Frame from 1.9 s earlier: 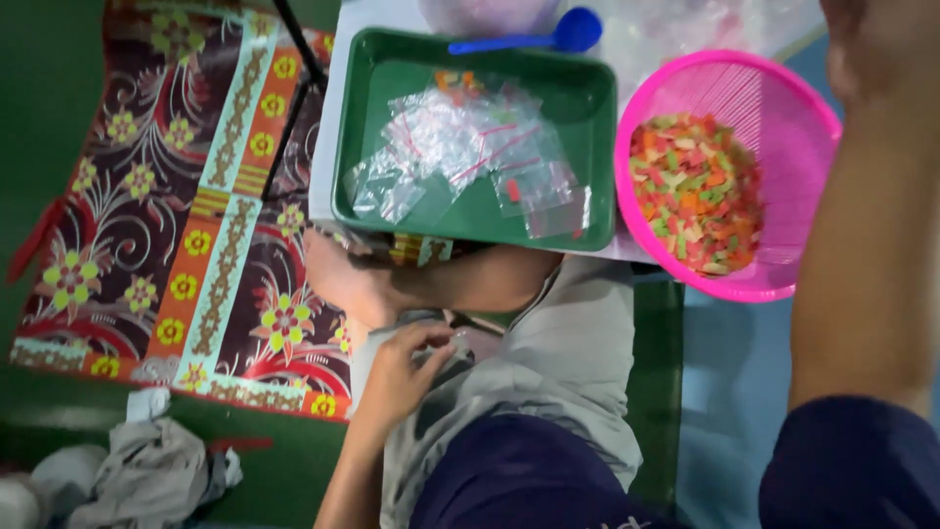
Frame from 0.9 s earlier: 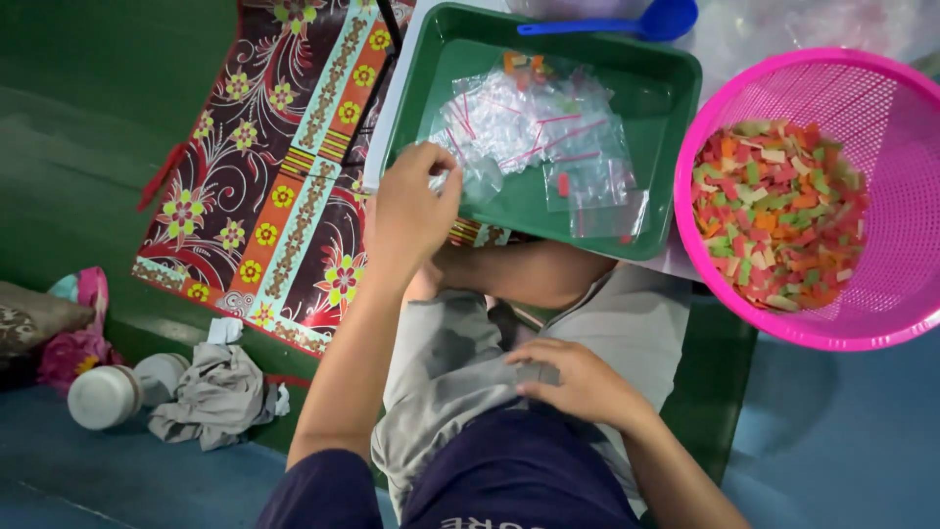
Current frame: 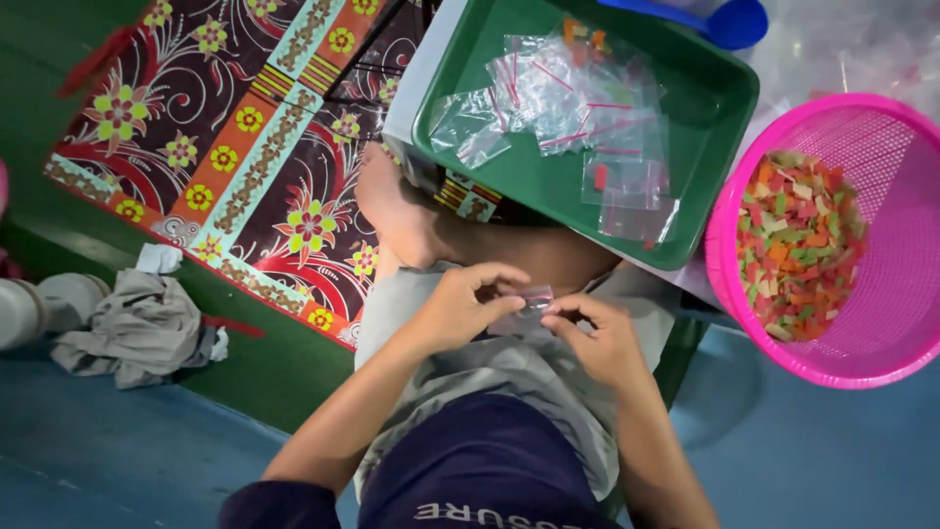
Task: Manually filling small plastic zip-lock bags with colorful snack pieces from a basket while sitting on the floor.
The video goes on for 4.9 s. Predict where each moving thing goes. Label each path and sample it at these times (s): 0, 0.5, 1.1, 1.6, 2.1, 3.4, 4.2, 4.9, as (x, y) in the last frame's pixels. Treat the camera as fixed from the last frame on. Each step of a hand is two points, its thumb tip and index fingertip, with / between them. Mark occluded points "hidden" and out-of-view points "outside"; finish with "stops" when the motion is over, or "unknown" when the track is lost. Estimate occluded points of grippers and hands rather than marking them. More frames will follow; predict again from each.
small clear zip-lock bag: (529, 301) (520, 293) (527, 283) (528, 300) (544, 319) (524, 318) (524, 317) (538, 205)
left hand: (520, 302)/(524, 283) (510, 299)/(512, 287) (521, 315)/(523, 304) (512, 299)/(513, 289) (519, 311)/(518, 327) (517, 328)/(516, 319) (517, 329)/(516, 320) (514, 226)/(510, 212)
right hand: (543, 321)/(548, 314) (557, 308)/(574, 302) (522, 309)/(538, 297) (538, 311)/(542, 305) (562, 333)/(566, 323) (773, 290)/(779, 275) (792, 294)/(796, 274) (820, 246)/(840, 230)

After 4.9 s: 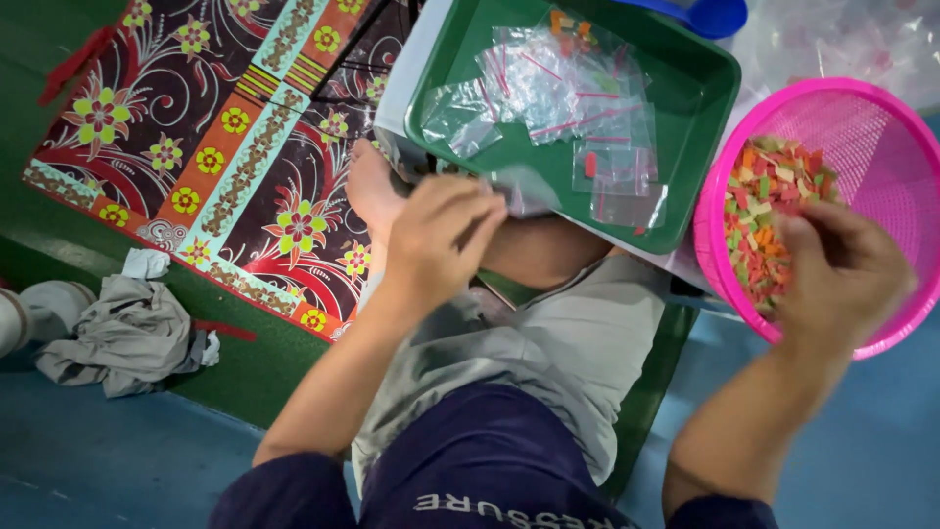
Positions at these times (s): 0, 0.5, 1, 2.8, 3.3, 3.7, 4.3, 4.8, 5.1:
small clear zip-lock bag: (523, 190) (537, 147) (533, 168) hidden hidden hidden hidden hidden hidden
small clear zip-lock bag: (473, 138) (473, 138) (473, 138) (473, 138) (473, 138) (475, 110) (499, 116) (540, 150) (533, 223)
red snack piece: (789, 207) (554, 127) hidden hidden hidden hidden hidden hidden hidden
left hand: (500, 212)/(497, 198) (525, 160)/(526, 125) (529, 182)/(517, 174) (459, 252)/(468, 217) (505, 162)/(507, 142) (476, 132)/(463, 125) (491, 111)/(488, 109) (513, 170)/(515, 158) (513, 233)/(525, 227)
right hand: (791, 222)/(809, 206) (548, 133)/(560, 114) (526, 197)/(556, 144) outside (737, 465)/(763, 414) (769, 495)/(824, 448) (567, 275)/(566, 263) (532, 238)/(580, 162) (545, 231)/(554, 227)

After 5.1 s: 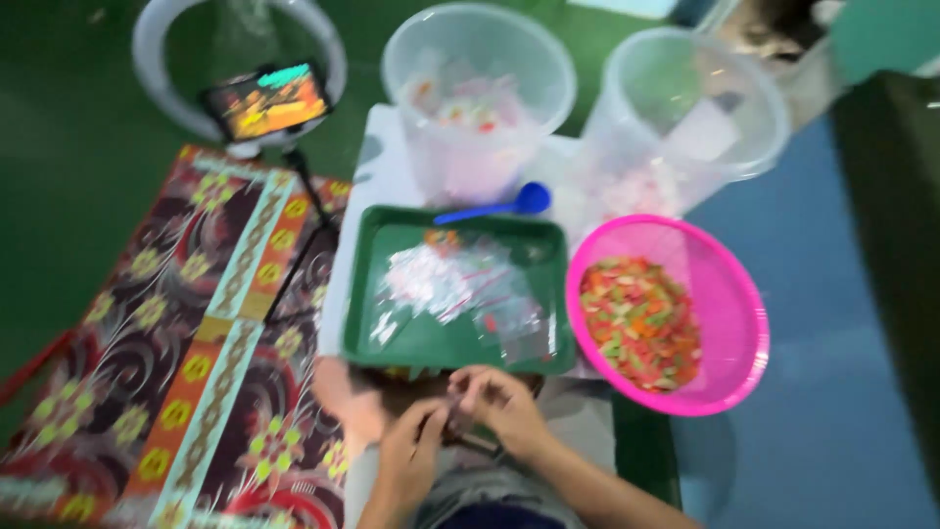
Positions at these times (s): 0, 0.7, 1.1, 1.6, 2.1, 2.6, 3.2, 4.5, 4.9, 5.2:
small clear zip-lock bag: (454, 403) (494, 381) (481, 381) (457, 404) (449, 405) (464, 422) (454, 404) (460, 425) (460, 428) (448, 418)
left hand: (439, 419)/(449, 408) (490, 396)/(492, 372) (475, 387)/(472, 366) (442, 392)/(443, 385) (420, 404)/(418, 381) (452, 427)/(453, 426) (469, 435)/(464, 429) (458, 435)/(460, 424) (456, 435)/(459, 422) (446, 427)/(446, 418)
right hand: (467, 405)/(473, 398) (498, 378)/(506, 373) (487, 389)/(496, 379) (469, 426)/(481, 417) (474, 401)/(474, 389) (468, 433)/(466, 399) (466, 426)/(474, 417) (612, 346)/(626, 319) (612, 363)/(614, 343) (625, 353)/(626, 345)

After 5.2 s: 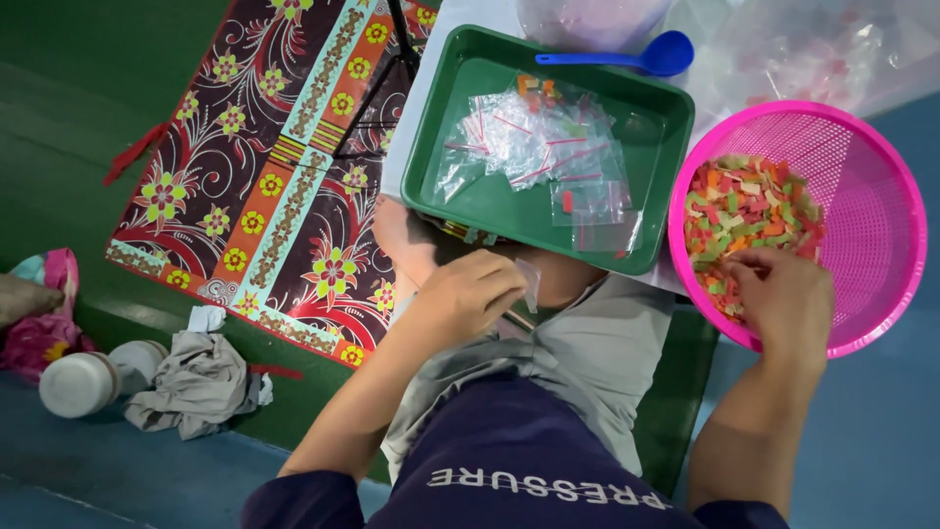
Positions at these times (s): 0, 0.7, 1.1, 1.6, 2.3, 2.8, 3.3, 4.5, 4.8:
small clear zip-lock bag: (524, 285) (529, 202) (534, 191) (543, 220) (538, 255) (848, 190) hidden hidden hidden
left hand: (519, 294)/(521, 285) (518, 202)/(522, 185) (534, 195)/(533, 162) (536, 223)/(538, 213) (530, 252)/(530, 256) (511, 284)/(511, 261) (509, 288)/(508, 282) (518, 192)/(521, 158) (513, 190)/(514, 177)
right hand: (737, 268)/(742, 260) (679, 226)/(693, 211) (544, 190)/(548, 171) (550, 229)/(557, 219) (547, 260)/(549, 255) outside outside (542, 325)/(533, 315) (537, 328)/(525, 318)

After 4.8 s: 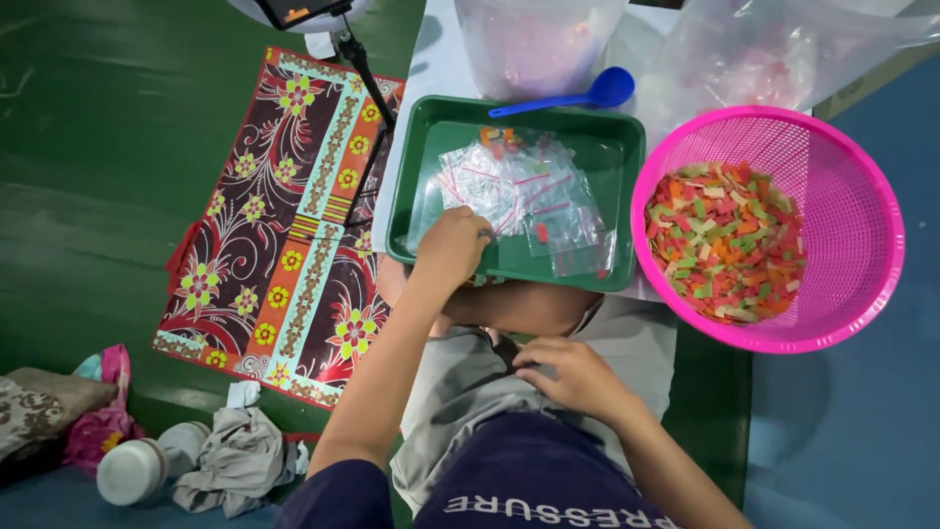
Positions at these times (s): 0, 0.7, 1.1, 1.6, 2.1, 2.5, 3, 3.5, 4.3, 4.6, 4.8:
small clear zip-lock bag: (485, 235) (525, 330) (519, 332) (516, 322) (514, 353) (505, 328) (522, 351) (522, 359) (507, 366) stops
left hand: (487, 242)/(487, 231) (501, 334)/(510, 329) (506, 335)/(505, 319) (494, 333)/(488, 318) (513, 360)/(510, 351) (510, 350)/(508, 347) (501, 365)/(514, 355) (500, 354)/(514, 360) (502, 361)/(501, 356) stops
right hand: (521, 369)/(510, 361) (530, 343)/(543, 286) (533, 333)/(537, 322) (549, 326)/(568, 317) (512, 357)/(523, 346) (526, 344)/(529, 338) (535, 351)/(538, 348) (535, 357)/(536, 349) (680, 285)/(705, 264) (685, 293)/(703, 264) (686, 290)/(703, 272)

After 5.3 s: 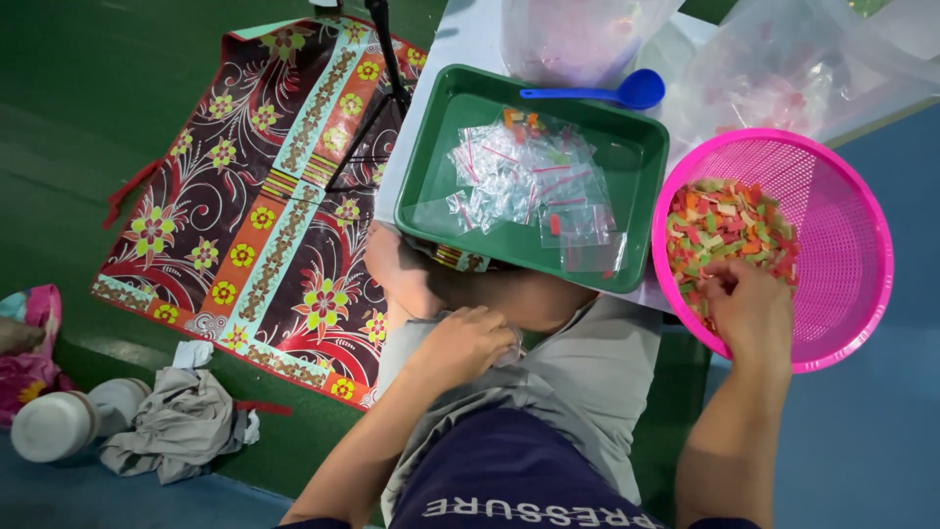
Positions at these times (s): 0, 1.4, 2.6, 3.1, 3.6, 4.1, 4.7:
small clear zip-lock bag: (513, 351) (484, 259) (489, 258) (487, 254) (516, 268) (547, 281) (542, 270)
left hand: (506, 348)/(506, 341) (480, 267)/(479, 258) (487, 262)/(489, 255) (486, 260)/(487, 251) (507, 273)/(512, 263) (537, 308)/(527, 295) (529, 298)/(529, 278)

